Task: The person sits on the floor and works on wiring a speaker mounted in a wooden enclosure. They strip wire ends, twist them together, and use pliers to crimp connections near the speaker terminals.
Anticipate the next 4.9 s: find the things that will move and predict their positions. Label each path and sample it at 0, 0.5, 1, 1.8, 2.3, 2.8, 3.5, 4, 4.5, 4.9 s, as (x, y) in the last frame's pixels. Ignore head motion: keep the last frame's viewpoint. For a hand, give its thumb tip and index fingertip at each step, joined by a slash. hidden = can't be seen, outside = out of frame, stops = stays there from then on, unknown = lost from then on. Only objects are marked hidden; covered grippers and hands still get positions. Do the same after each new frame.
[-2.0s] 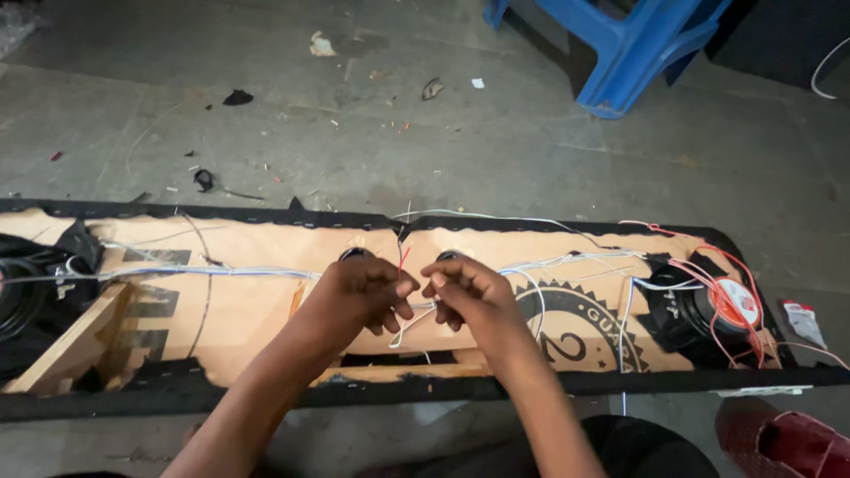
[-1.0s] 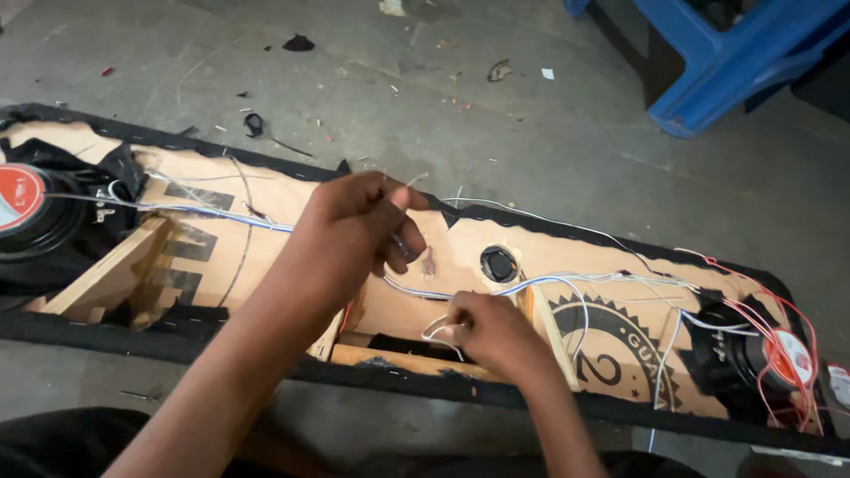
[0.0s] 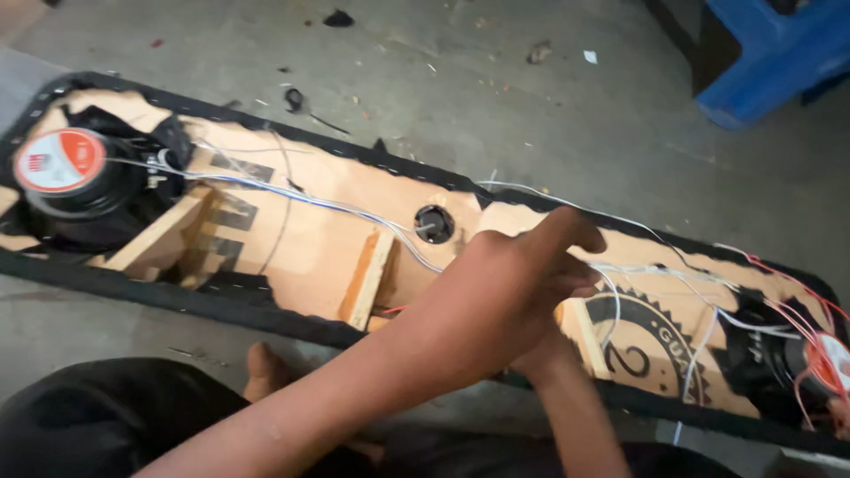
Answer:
black tape roll: hidden hidden hidden hidden hidden hidden hidden outside outside (428, 235)
thin red wire: (393, 311) (560, 253) (538, 282) stops
thin black wire: hidden hidden (461, 267) (478, 272) (488, 276) stops
thin white two-strand wire: (228, 151) (228, 151) (215, 165) (277, 77) (277, 104) (224, 116) (450, 219) stops
left hand: (574, 289)/(580, 249) (497, 286)/(498, 264) (208, 164)/(173, 102) (214, 85)/(214, 84) (202, 94)/(211, 98) (135, 72)/(151, 81) (212, 74)/(244, 85) outside (395, 324)/(428, 292) (421, 223)/(420, 210)
right hand: (460, 323)/(461, 273) (603, 245)/(603, 235) (433, 249)/(440, 234) (258, 114)/(259, 116) (210, 80)/(216, 79) (173, 112)/(179, 108) (584, 319)/(591, 311) outside unknown

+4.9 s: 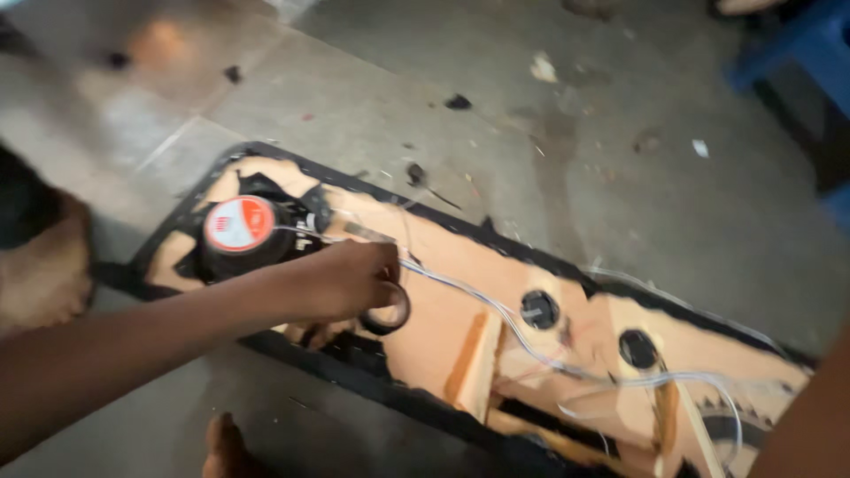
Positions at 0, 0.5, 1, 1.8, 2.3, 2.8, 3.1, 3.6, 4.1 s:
black tape roll: (385, 308) (328, 355) stops
blue-handled pliers: hidden (640, 99) outside (386, 331) (312, 257) (316, 258) (313, 265) stops
thin white two-strand wire: (415, 265) (415, 265) (415, 265) (363, 232) (331, 212) (333, 213) (334, 224) stops
left hand: (377, 297)/(376, 282) (386, 227)/(384, 199) outside (355, 296)/(354, 295) (266, 213)/(268, 213) (289, 233)/(286, 226) (283, 234)/(280, 234) stops
right hand: outside (641, 47)/(643, 47) outside (374, 290)/(368, 282) (295, 253)/(302, 256) (308, 278)/(318, 271) (307, 281)/(318, 275) (308, 280)/(319, 273) (316, 287)/(324, 280)

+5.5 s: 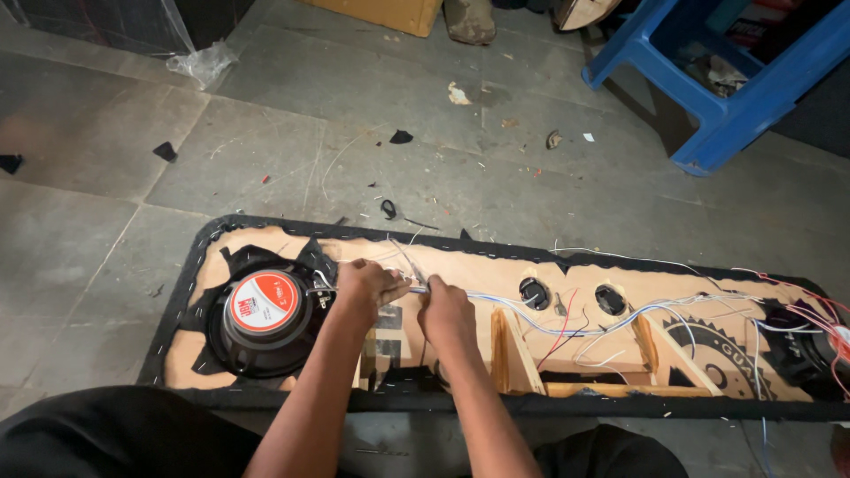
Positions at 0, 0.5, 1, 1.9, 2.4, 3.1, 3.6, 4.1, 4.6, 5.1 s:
blue-handled pliers: (422, 283) (416, 292) (437, 276) (427, 286) hidden hidden hidden (446, 276) stops
left hand: (393, 274)/(386, 267) (407, 291)/(402, 285) (404, 280)/(409, 278) (412, 278)/(414, 278) (430, 283)/(402, 284) (431, 282)/(402, 289) (437, 280)/(411, 279) (412, 268)/(416, 265) stops
right hand: (419, 296)/(426, 293) (414, 301)/(420, 295) (432, 288)/(442, 284) (430, 302)/(435, 299) (427, 296)/(426, 294) (421, 296)/(427, 300) (431, 287)/(437, 291) (432, 266)/(432, 284) (433, 281)/(435, 284) (434, 273)/(431, 274)

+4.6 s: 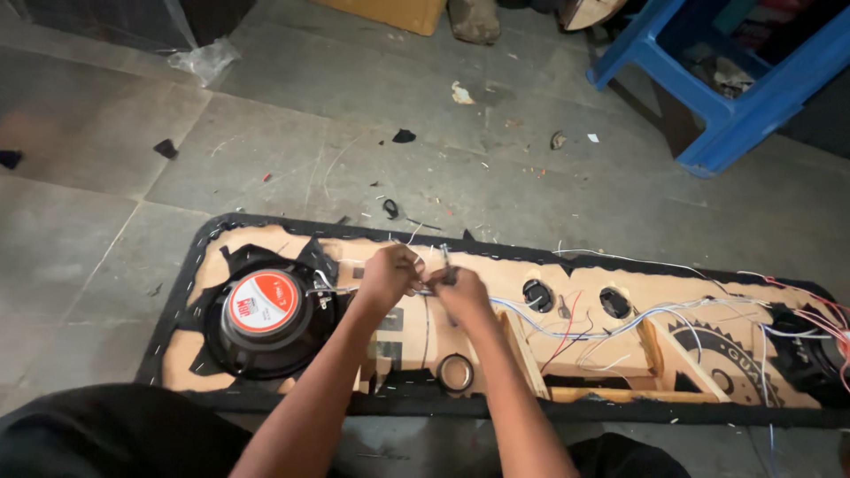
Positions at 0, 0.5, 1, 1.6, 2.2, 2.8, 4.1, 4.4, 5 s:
blue-handled pliers: (448, 275) (447, 274) (430, 266) hidden hidden hidden (492, 289) stops
thin white two-strand wire: (417, 252) (413, 254) (403, 243) (398, 246) hidden hidden (405, 246) (406, 243) (400, 247)
left hand: (416, 269)/(417, 267) (415, 269)/(416, 270) (405, 267)/(413, 264) (421, 268)/(404, 266) (360, 262)/(343, 266) (437, 252)/(435, 247) (398, 284)/(396, 272) (401, 278)/(399, 274) (376, 265)/(368, 262)
right hand: (432, 281)/(435, 284) (433, 273)/(430, 275) (443, 286)/(444, 267) (429, 279)/(429, 276) (368, 256)/(370, 248) (378, 247)/(399, 227) (409, 263)/(412, 264) (408, 267)/(406, 265) (405, 295)/(406, 294)

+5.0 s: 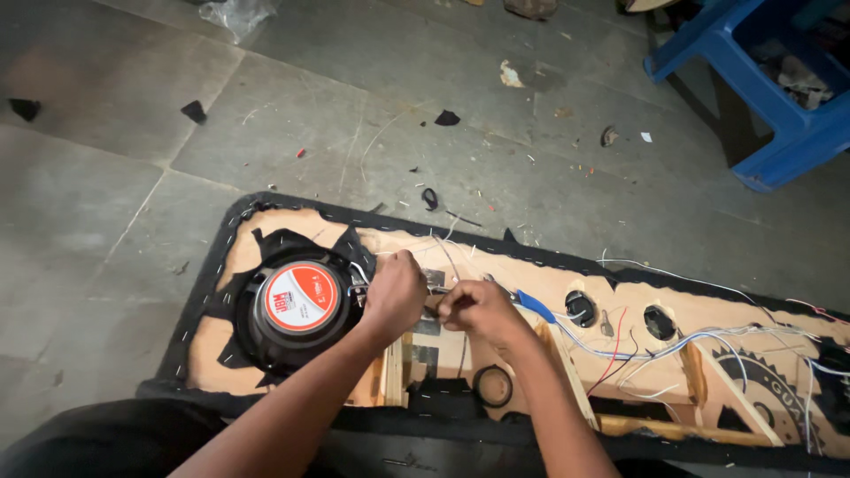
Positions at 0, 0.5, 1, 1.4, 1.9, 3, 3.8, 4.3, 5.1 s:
left hand: (416, 269)/(406, 264) (424, 257)/(417, 266) (446, 287)/(448, 286) (450, 277)/(451, 276) (451, 274)/(455, 270) (456, 277)/(462, 273) (449, 272)/(455, 268) (458, 273)/(462, 265) (453, 268)/(455, 267)
right hand: (446, 307)/(447, 306) (476, 272)/(482, 259) (473, 272)/(479, 265) (465, 286)/(473, 287) (482, 296)/(468, 277) (484, 285)/(484, 276) (480, 275)/(474, 282) (466, 281)/(474, 281) (474, 291)/(471, 275)

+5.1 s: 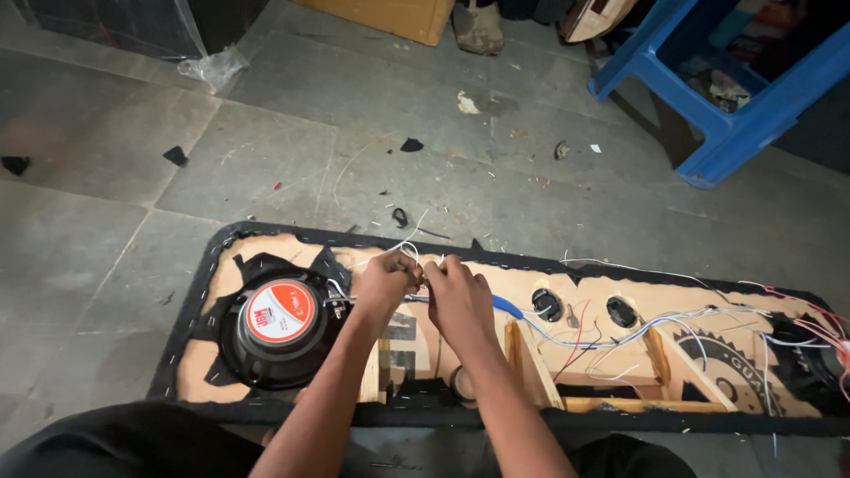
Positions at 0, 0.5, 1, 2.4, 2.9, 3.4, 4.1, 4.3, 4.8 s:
right hand: (434, 287)/(430, 273) (443, 272)/(439, 288) (434, 289)/(434, 282) (436, 290)/(434, 284) (437, 276)/(437, 268) (438, 277)/(429, 291) (439, 270)/(435, 285) (433, 281)/(439, 266) (437, 273)/(428, 283)

